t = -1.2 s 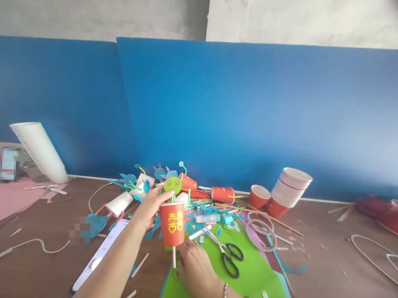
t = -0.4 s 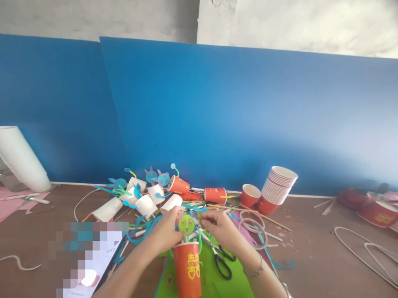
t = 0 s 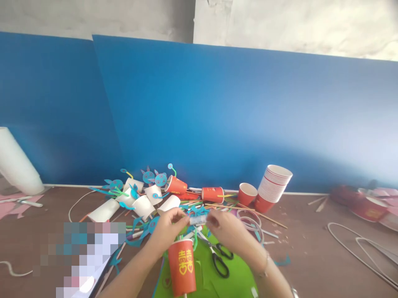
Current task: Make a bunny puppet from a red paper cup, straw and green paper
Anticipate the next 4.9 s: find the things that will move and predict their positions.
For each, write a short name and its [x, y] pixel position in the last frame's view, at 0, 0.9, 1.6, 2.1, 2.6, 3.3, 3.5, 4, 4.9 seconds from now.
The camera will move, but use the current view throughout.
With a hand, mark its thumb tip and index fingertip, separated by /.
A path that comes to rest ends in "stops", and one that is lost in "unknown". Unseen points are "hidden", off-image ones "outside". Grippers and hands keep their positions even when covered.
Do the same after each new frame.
thin white tape roll: [250, 229] [205, 217] [195, 215] [194, 216] [198, 212] [234, 236] stops
left hand: [191, 216]/[188, 223] [202, 238]/[205, 242] [193, 223]/[195, 225] [188, 224]/[192, 230] [185, 219]/[182, 224] [191, 215]/[189, 216] [189, 209]/[190, 215] [191, 215]/[191, 224] [194, 217]/[193, 227]
right hand: [215, 223]/[211, 222] [217, 214]/[214, 222] [202, 218]/[201, 225] [198, 223]/[195, 226] [200, 217]/[199, 220] [192, 217]/[194, 223] [198, 218]/[198, 224] [191, 225]/[192, 231] [190, 223]/[189, 223]

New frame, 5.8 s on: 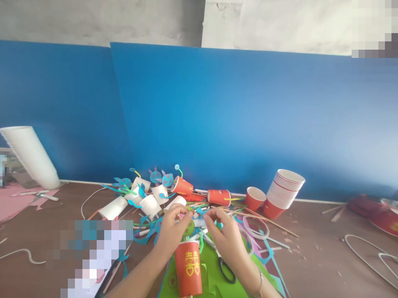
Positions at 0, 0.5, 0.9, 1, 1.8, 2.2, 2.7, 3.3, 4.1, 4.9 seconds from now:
red paper cup puppet with straw and green face: [189, 268] [189, 268] [189, 268] [189, 268] [189, 268] [189, 268] [189, 268] [188, 256] [192, 266] [198, 265]
small green paper bunny ear: [190, 211] [196, 216] [196, 216] [196, 216] [196, 216] [187, 207] [187, 209] [189, 210] [185, 205] [186, 205]
left hand: [193, 212]/[191, 221] [196, 218]/[196, 224] [196, 218]/[196, 227] [196, 218]/[196, 226] [197, 218]/[197, 228] [188, 209]/[185, 216] [188, 211]/[186, 214] [189, 211]/[189, 214] [186, 203]/[184, 208] [190, 206]/[184, 210]
right hand: [204, 215]/[203, 219] [200, 220]/[200, 232] [200, 222]/[200, 233] [200, 222]/[200, 233] [201, 224]/[200, 233] [217, 223]/[217, 234] [205, 241]/[211, 253] [196, 227]/[197, 234] [197, 222]/[194, 219] [197, 217]/[200, 227]

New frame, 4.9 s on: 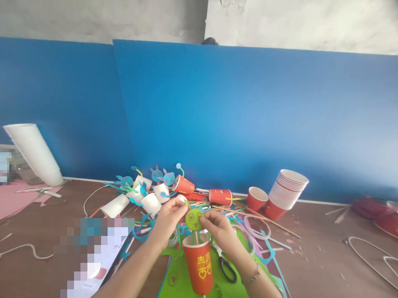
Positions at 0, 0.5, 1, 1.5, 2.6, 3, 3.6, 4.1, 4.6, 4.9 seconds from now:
red paper cup puppet with straw and green face: [199, 264] [199, 264] [199, 265] [200, 262] [195, 253] [195, 256] [177, 233] [171, 231] [171, 230] [176, 238]
small green paper bunny ear: [173, 279] [173, 279] [173, 279] [173, 279] [173, 279] [173, 279] [173, 279] [173, 279] [173, 279] [187, 255]
left hand: [191, 206]/[185, 209] [190, 206]/[185, 207] [191, 212]/[185, 203] [192, 210]/[191, 208] [192, 208]/[192, 213] [198, 240]/[208, 223] [176, 212]/[188, 204] [171, 203]/[183, 201] [171, 202]/[183, 201] [178, 210]/[187, 208]
right hand: [198, 216]/[201, 226] [199, 216]/[201, 225] [197, 218]/[202, 228] [201, 215]/[202, 225] [217, 218]/[212, 219] [222, 250]/[221, 259] [211, 274]/[207, 277] [208, 250]/[201, 257] [182, 255]/[181, 258] [211, 232]/[209, 239]

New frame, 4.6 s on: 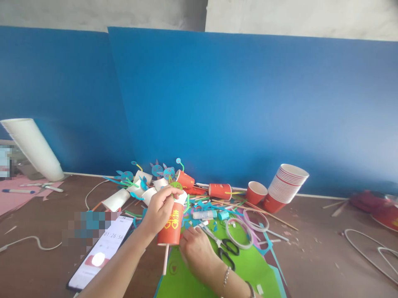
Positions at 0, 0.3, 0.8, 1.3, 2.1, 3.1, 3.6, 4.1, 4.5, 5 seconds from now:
red paper cup puppet with straw and green face: [171, 223] [176, 230] [190, 252] stops
thin white tape roll: [238, 233] [238, 233] [238, 229] [238, 227] [212, 206] [206, 214] [202, 212] [207, 208] [241, 216] [249, 240]
small green paper bunny ear: [173, 268] [186, 246] [205, 214] [200, 214] hidden hidden hidden hidden [188, 200] [200, 209]
left hand: [171, 196]/[183, 195] [178, 204]/[187, 202] [201, 218]/[201, 223] [199, 216]/[200, 220] [204, 223]/[206, 224] [196, 215]/[197, 212] [193, 220]/[197, 217] [192, 220]/[192, 217] [191, 200]/[187, 199] [201, 209]/[197, 209]
right hand: [183, 247]/[182, 250] [210, 225]/[209, 231] [204, 215]/[204, 224] [238, 234]/[233, 235] [214, 212]/[211, 215] [207, 218]/[205, 226] [203, 220]/[203, 228] [202, 222]/[200, 228] [238, 210]/[236, 217] [202, 212]/[205, 219]

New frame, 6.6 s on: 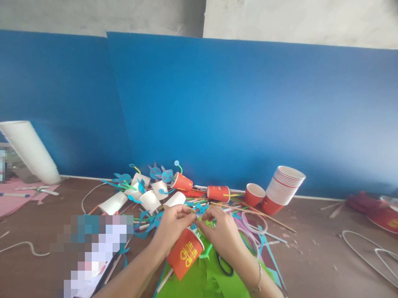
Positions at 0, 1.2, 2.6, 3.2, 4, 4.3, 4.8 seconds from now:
left hand: [198, 215]/[196, 215] [198, 211]/[194, 219] [195, 214]/[197, 220] stops

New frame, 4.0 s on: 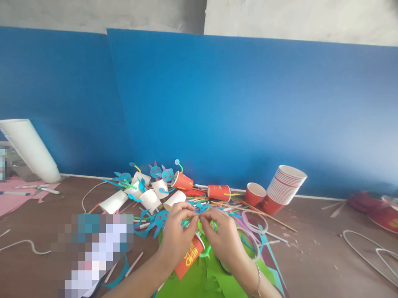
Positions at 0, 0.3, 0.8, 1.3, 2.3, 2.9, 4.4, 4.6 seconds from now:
red paper cup puppet with straw and green face: [189, 256] [189, 256] [189, 256] [189, 256] [189, 256] [187, 255] [201, 254] [201, 254]
small green paper bunny ear: hidden hidden hidden hidden [207, 212] hidden [206, 197] [205, 197]
small green paper bunny ear: [198, 214] [199, 215] [198, 214] [198, 215] [231, 199] [209, 207] [216, 200] [215, 200]
left hand: [195, 217]/[198, 222] [195, 216]/[198, 221] [195, 216]/[198, 220] [195, 216]/[198, 222] [195, 215]/[199, 217] [201, 232]/[197, 206] [209, 244]/[198, 208] [208, 244]/[196, 207]
right hand: [203, 218]/[198, 223] [203, 218]/[197, 222] [203, 217]/[197, 222] [203, 218]/[198, 224] [230, 212]/[225, 208] [215, 214]/[208, 211] [214, 203]/[213, 203] [214, 202]/[213, 204]

